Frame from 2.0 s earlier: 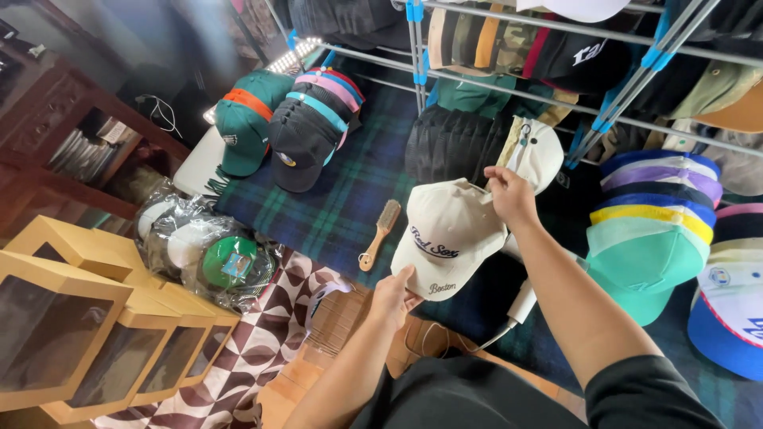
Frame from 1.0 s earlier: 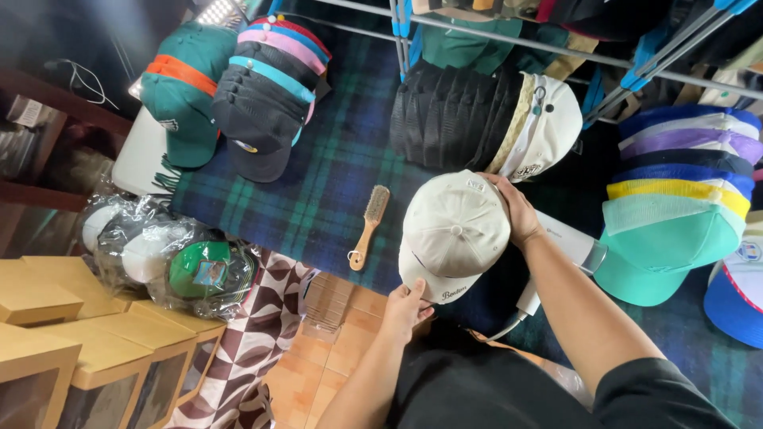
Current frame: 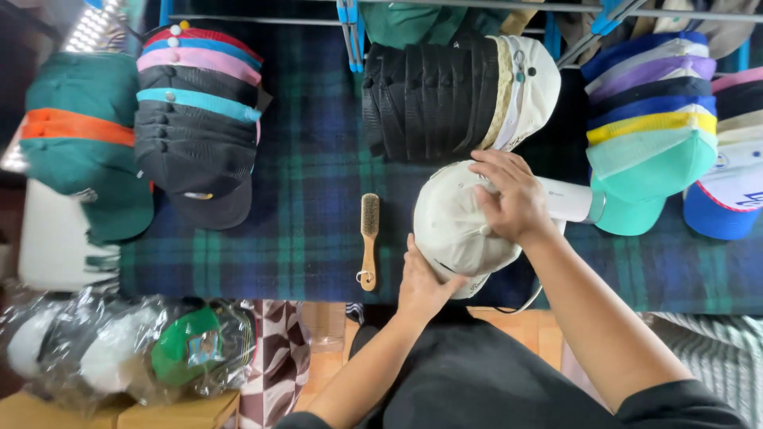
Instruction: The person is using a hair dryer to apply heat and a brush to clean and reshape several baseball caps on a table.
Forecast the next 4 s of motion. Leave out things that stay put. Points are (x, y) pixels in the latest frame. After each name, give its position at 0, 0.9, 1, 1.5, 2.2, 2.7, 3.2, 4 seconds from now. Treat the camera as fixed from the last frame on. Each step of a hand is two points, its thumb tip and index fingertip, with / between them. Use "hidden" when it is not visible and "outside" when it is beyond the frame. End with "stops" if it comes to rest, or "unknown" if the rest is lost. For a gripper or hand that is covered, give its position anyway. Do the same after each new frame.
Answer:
cream Red Sox baseball cap: (461, 226) (460, 237) (461, 235) (467, 234) (467, 232) (468, 236) (464, 239) (455, 242)
wooden brush: (370, 241) (411, 192) (415, 199) (400, 215) (454, 159) (414, 207) (409, 256) (415, 263)
left hand: (470, 278)/(408, 233) (399, 232)/(396, 200) (409, 238)/(404, 208) (400, 230)/(399, 208) (448, 186)/(436, 176) (407, 236)/(399, 208) (412, 291)/(401, 266) (429, 286)/(406, 261)
right hand: (475, 185)/(469, 167) (481, 185)/(476, 169) (483, 180)/(478, 167) (458, 254)/(505, 192) (460, 255)/(530, 205) (464, 258)/(532, 207) (465, 216)/(485, 171) (451, 209)/(454, 181)

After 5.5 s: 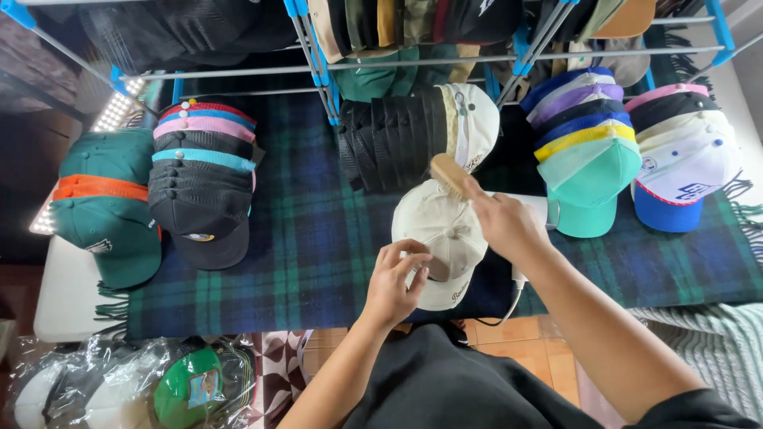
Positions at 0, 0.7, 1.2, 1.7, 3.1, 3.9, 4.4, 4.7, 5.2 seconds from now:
wooden brush: (455, 179) (494, 285) (485, 215) (483, 281) (480, 279) (454, 175) (379, 211) (414, 290) (397, 282)
left hand: (425, 267)/(430, 258) (433, 284)/(435, 259) (433, 259)/(436, 249) (444, 235)/(451, 220) (427, 272)/(419, 242) (418, 299)/(402, 265) (373, 285)/(390, 278) (371, 280)/(403, 274) (368, 276)/(403, 275)
right hand: (475, 205)/(470, 193) (504, 313)/(506, 289) (495, 244)/(491, 225) (494, 312)/(495, 287) (485, 313)/(489, 285) (480, 200)/(468, 188) (396, 213)/(405, 214) (446, 305)/(417, 292) (426, 304)/(402, 289)

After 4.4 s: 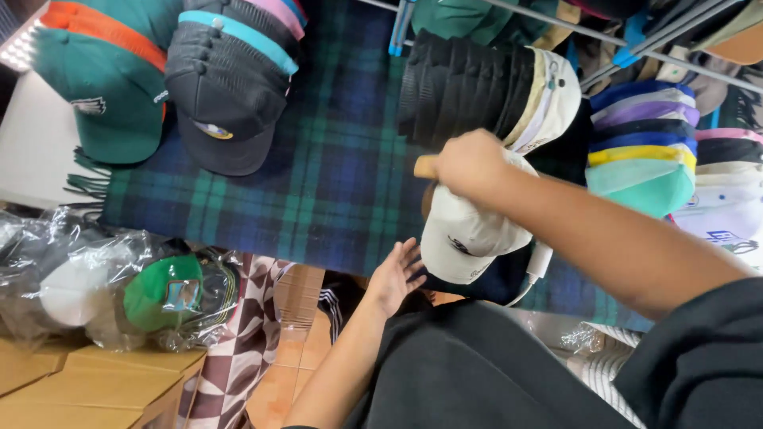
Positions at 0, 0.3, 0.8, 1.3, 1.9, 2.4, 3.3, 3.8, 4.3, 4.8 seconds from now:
cream Red Sox baseball cap: (471, 229) (484, 208) (479, 207) (460, 213) (457, 214) (505, 220) (488, 225) (491, 227) (487, 206) (462, 205)
wooden brush: (427, 167) (441, 260) (425, 247) (473, 276) (514, 279) (484, 279) (516, 247) (424, 289) (456, 271) (404, 257)
left hand: (398, 243)/(411, 240) (390, 236)/(422, 240) (388, 231)/(422, 240) (406, 244)/(415, 243) (405, 248)/(412, 247) (511, 188)/(524, 166) (525, 194)/(537, 180) (522, 192)/(538, 178) (439, 296)/(451, 259) (380, 259)/(402, 257)
right hand: (446, 174)/(454, 178) (470, 283)/(444, 263) (448, 277)/(429, 256) (512, 304)/(487, 288) (528, 315)/(519, 298) (480, 313)/(492, 284) (493, 263)/(517, 252) (411, 325)/(435, 302) (424, 291)/(424, 277) (447, 280)/(443, 265)

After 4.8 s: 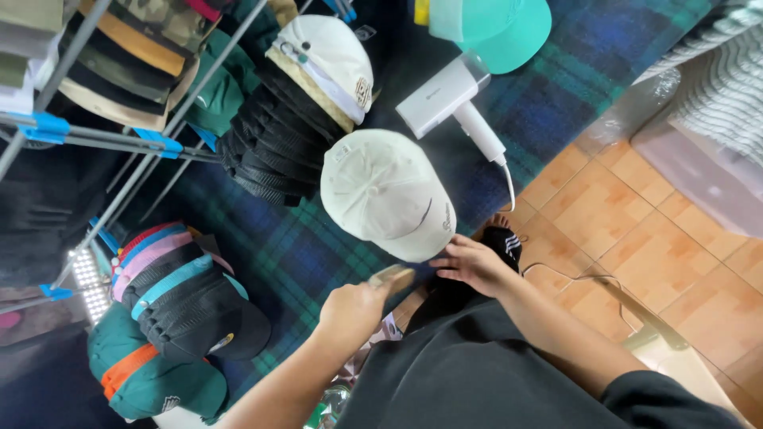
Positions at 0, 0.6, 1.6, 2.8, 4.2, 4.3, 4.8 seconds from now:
cream Red Sox baseball cap: (386, 194) (357, 202) (379, 208) (379, 184) (376, 209) (387, 199) (390, 197)
wooden brush: (391, 281) (445, 194) (375, 108) (387, 184) (342, 264) (345, 275) (365, 266)
left hand: (376, 305)/(390, 283) (444, 223)/(439, 224) (362, 122)/(362, 112) (385, 222)/(381, 195) (352, 285)/(355, 281) (352, 292)/(365, 287) (371, 276)/(369, 275)
right hand: (445, 248)/(436, 236) (426, 260)/(418, 255) (440, 221)/(435, 210) (409, 138)/(391, 130) (392, 164)/(373, 148) (425, 171)/(418, 144) (499, 154)/(508, 120)

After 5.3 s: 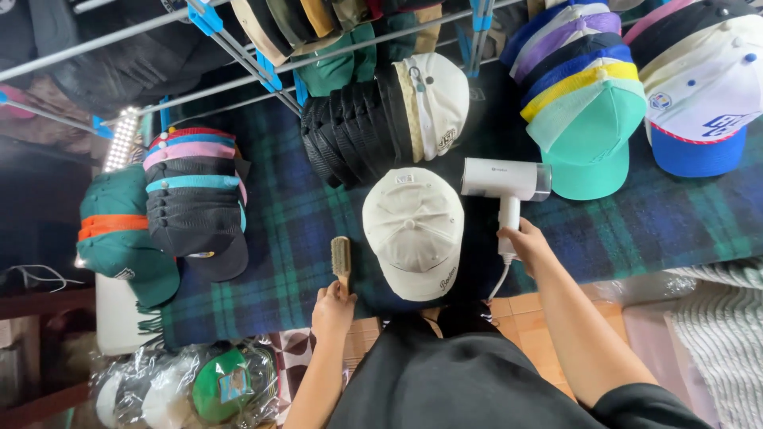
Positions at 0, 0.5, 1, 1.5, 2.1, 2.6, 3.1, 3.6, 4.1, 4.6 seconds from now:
cream Red Sox baseball cap: (414, 231) (415, 237) (428, 238) (427, 239) (429, 238) (439, 228) (430, 231) (431, 231) (432, 234) (423, 226)
white hair dryer (handheld steamer): (507, 184) (528, 192) (528, 215) (507, 212) (454, 183) (411, 158) (456, 123) (497, 151) (369, 173) (297, 166)
left hand: (356, 299)/(339, 286) (382, 231)/(367, 210) (423, 217)/(406, 193) (422, 217)/(405, 192) (413, 218)/(393, 191) (415, 218)/(388, 192) (413, 216)/(388, 192) (410, 220)/(388, 194) (360, 226)/(366, 202) (324, 233)/(351, 212)
right hand: (496, 232)/(508, 219) (525, 253)/(544, 210) (519, 280)/(541, 239) (519, 273)/(546, 229) (518, 240)/(511, 187) (486, 182)/(460, 138) (505, 159)/(495, 118) (540, 198)/(534, 159) (467, 198)/(424, 155) (364, 170)/(340, 143)

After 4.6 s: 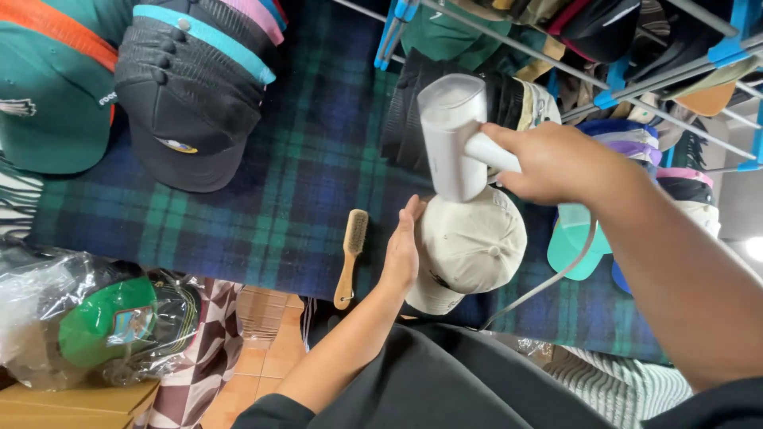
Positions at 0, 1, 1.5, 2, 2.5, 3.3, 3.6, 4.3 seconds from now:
cream Red Sox baseball cap: (469, 244) (461, 270) (465, 248) (458, 239) (459, 239) (458, 250) (455, 260) (455, 232)
white hair dryer (handheld steamer): (455, 138) (360, 257) (396, 271) (485, 168) (541, 167) (493, 211) (458, 269) (383, 296)
left hand: (398, 211)/(415, 197) (357, 259)/(397, 248) (416, 288)/(412, 271) (421, 292)/(411, 275) (426, 292)/(415, 276) (428, 295)/(417, 280) (418, 296)/(418, 282) (367, 315)/(401, 280)
right hand: (503, 179)/(480, 134) (415, 255)/(375, 238) (475, 259)/(409, 242) (544, 189)/(510, 150) (599, 208)/(574, 151) (555, 256)/(532, 206) (543, 285)/(495, 262) (446, 284)/(396, 291)

